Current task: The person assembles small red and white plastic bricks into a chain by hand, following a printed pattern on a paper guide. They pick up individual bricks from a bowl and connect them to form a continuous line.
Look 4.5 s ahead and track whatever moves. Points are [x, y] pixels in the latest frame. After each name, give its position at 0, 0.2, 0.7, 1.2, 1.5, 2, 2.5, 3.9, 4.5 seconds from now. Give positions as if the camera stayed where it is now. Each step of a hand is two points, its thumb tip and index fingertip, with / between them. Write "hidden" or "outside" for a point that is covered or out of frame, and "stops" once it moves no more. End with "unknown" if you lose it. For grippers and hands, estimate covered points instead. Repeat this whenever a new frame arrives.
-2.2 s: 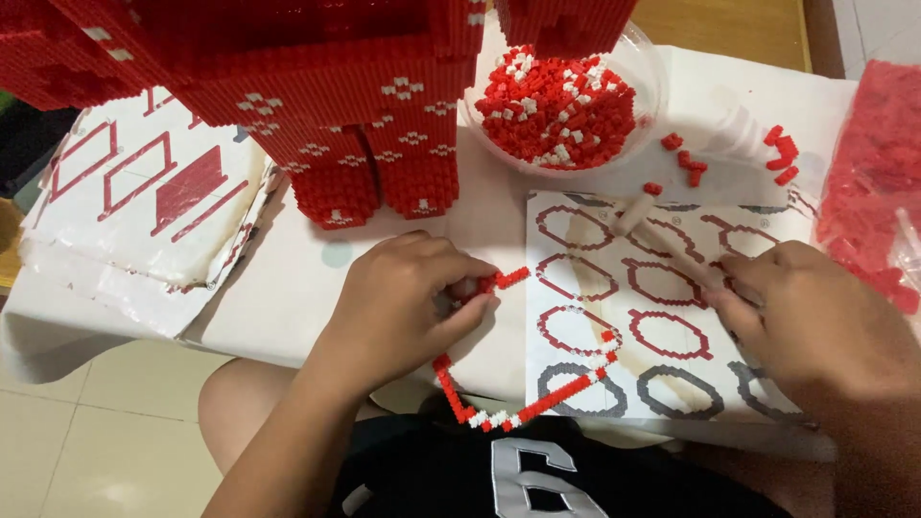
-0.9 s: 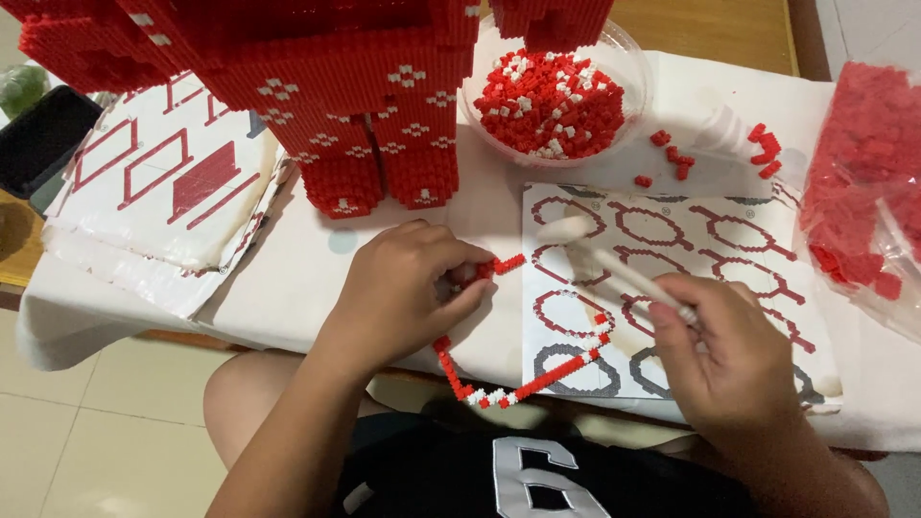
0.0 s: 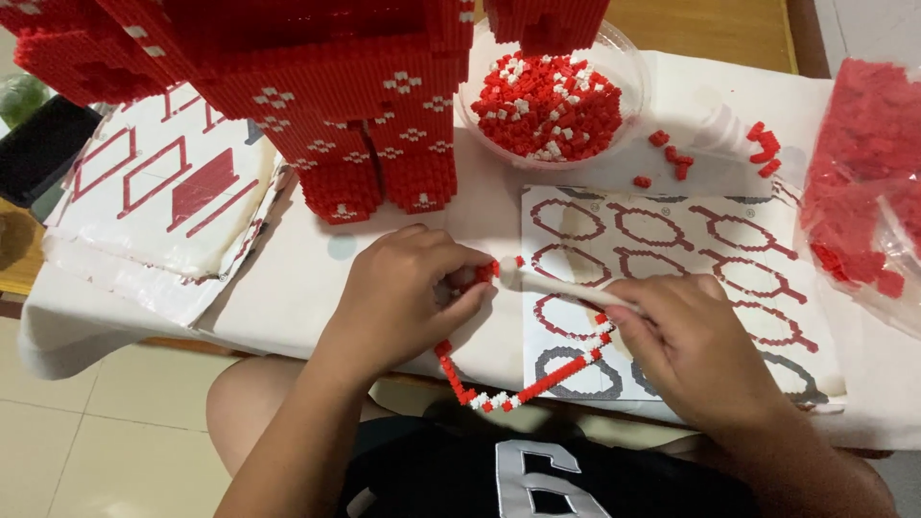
small white plastic mallet: [578, 292] [579, 279] [658, 254] [694, 256] [693, 258] [693, 258] [693, 258] hidden hidden
right hand: [614, 319]/[608, 296] [615, 309]/[604, 287] [702, 287]/[693, 294] [732, 233]/[743, 236] [603, 129]/[600, 141] [578, 112]/[563, 130] [587, 129]/[594, 150] [542, 274]/[545, 273] [540, 269]/[540, 267]

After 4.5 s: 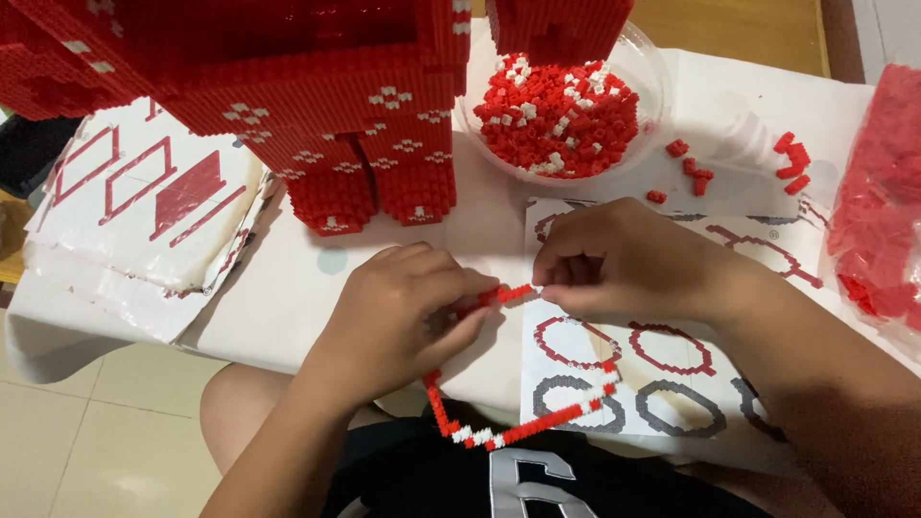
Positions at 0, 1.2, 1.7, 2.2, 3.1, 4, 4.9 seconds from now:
small white plastic mallet: hidden hidden hidden hidden [696, 273] [695, 292] [663, 334]
right hand: [544, 293]/[544, 288] [540, 291]/[538, 285] [544, 290]/[542, 289] [554, 280]/[550, 293] [697, 297]/[734, 290] [738, 344]/[733, 329] [693, 365]/[689, 339]

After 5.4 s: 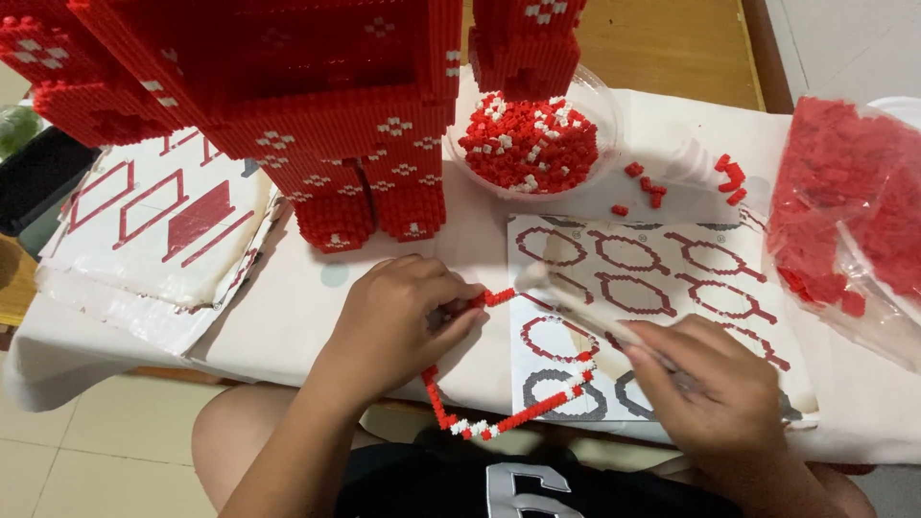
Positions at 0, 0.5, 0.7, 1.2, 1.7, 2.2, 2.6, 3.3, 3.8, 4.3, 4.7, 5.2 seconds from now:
small white plastic mallet: [600, 324] [650, 322] [594, 324] [595, 322] [606, 319] [644, 273] stops
left hand: [480, 315]/[476, 298] [478, 315]/[475, 299] [479, 314]/[474, 300] [477, 314]/[475, 301] [478, 315]/[477, 298] [480, 315]/[478, 297] [478, 313]/[478, 297] [480, 311]/[479, 292] [484, 309]/[479, 292] [484, 310]/[482, 294] [480, 309]/[482, 293] [460, 273]/[481, 282]
right hand: [631, 348]/[624, 324] [677, 347]/[670, 319] [624, 352]/[616, 322] [624, 352]/[620, 330] [637, 343]/[632, 324] [684, 303]/[674, 287] [654, 265]/[661, 240] [576, 140]/[571, 154] [553, 132]/[555, 145] [686, 129]/[688, 134] [625, 159]/[615, 166] [639, 222]/[621, 226]

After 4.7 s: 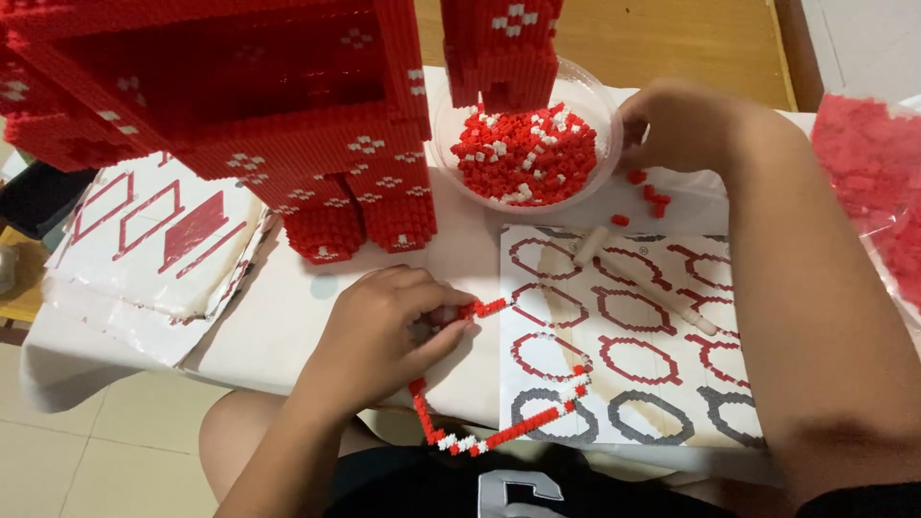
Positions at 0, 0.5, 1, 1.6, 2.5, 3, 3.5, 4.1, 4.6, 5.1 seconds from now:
small white plastic mallet: [648, 288] [648, 288] [648, 288] [648, 288] [648, 288] [648, 288] [648, 288] [654, 319] [603, 337] [648, 343]
left hand: [467, 325]/[469, 308] [440, 292]/[468, 298] [464, 302]/[468, 295] [484, 314]/[487, 303] [484, 311]/[489, 302] [484, 315]/[490, 306] stops
right hand: [626, 166]/[616, 173] [635, 237]/[616, 240] [533, 299]/[520, 298] [531, 311]/[522, 311] [517, 305]/[525, 311] [522, 297]/[525, 313] [672, 318]/[697, 288] [683, 366]/[691, 318] [630, 378]/[639, 375] [679, 392]/[668, 369]

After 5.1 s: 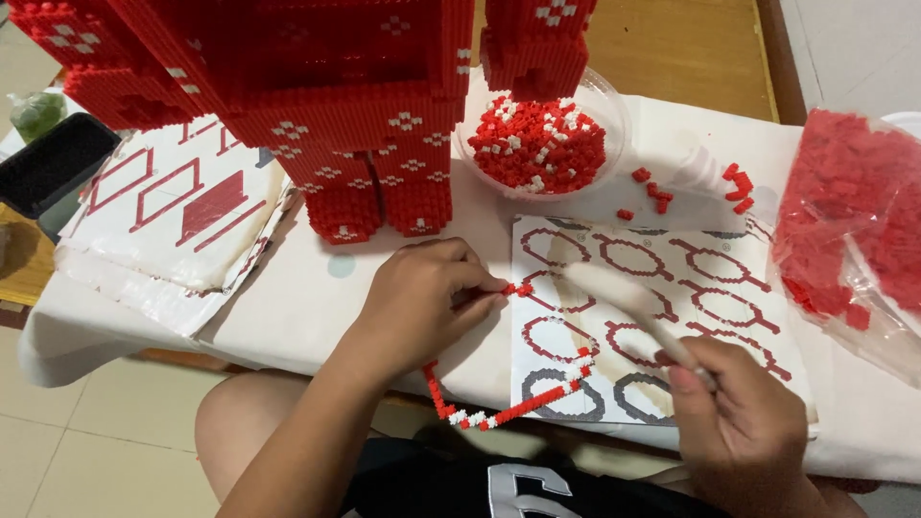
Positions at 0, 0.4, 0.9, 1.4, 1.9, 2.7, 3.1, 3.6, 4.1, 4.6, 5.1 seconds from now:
small white plastic mallet: [655, 325] [605, 322] [652, 323] [638, 311] [679, 303] [648, 279] stops
left hand: [500, 300]/[500, 291] [500, 301]/[500, 292] [499, 299]/[499, 293] [501, 306]/[504, 285] [499, 310]/[502, 299] [494, 300]/[493, 290] [490, 298]/[494, 288] [493, 296]/[495, 288] [459, 244]/[488, 258] [455, 240]/[489, 264] [464, 250]/[488, 266]
right hand: [684, 371]/[673, 351] [639, 365]/[625, 336] [675, 367]/[657, 350] [671, 358]/[654, 348] [718, 349]/[699, 341] [686, 314]/[684, 294] [680, 310]/[688, 282] [682, 312]/[689, 283] [681, 313]/[690, 282] [682, 256]/[694, 228] [585, 153]/[581, 184]

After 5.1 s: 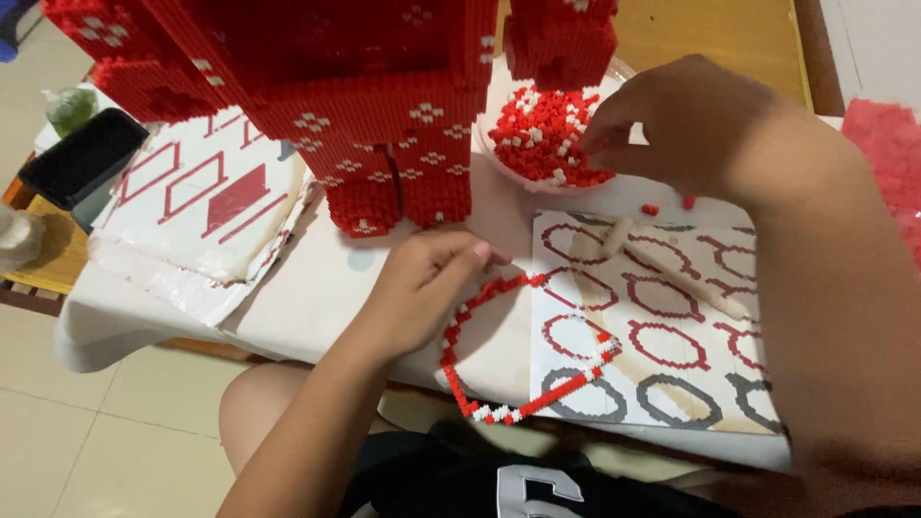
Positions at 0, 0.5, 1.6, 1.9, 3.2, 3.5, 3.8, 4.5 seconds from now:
left hand: [486, 245]/[510, 262] [493, 259]/[512, 264] [489, 253]/[511, 255] [490, 253]/[511, 256] [510, 297]/[514, 283] stops
right hand: [613, 146]/[608, 178] [588, 159]/[582, 184] [591, 138]/[579, 156] [571, 142]/[575, 154] [590, 307]/[597, 314] [564, 283]/[561, 272] [575, 287]/[573, 270] [562, 287]/[560, 272]

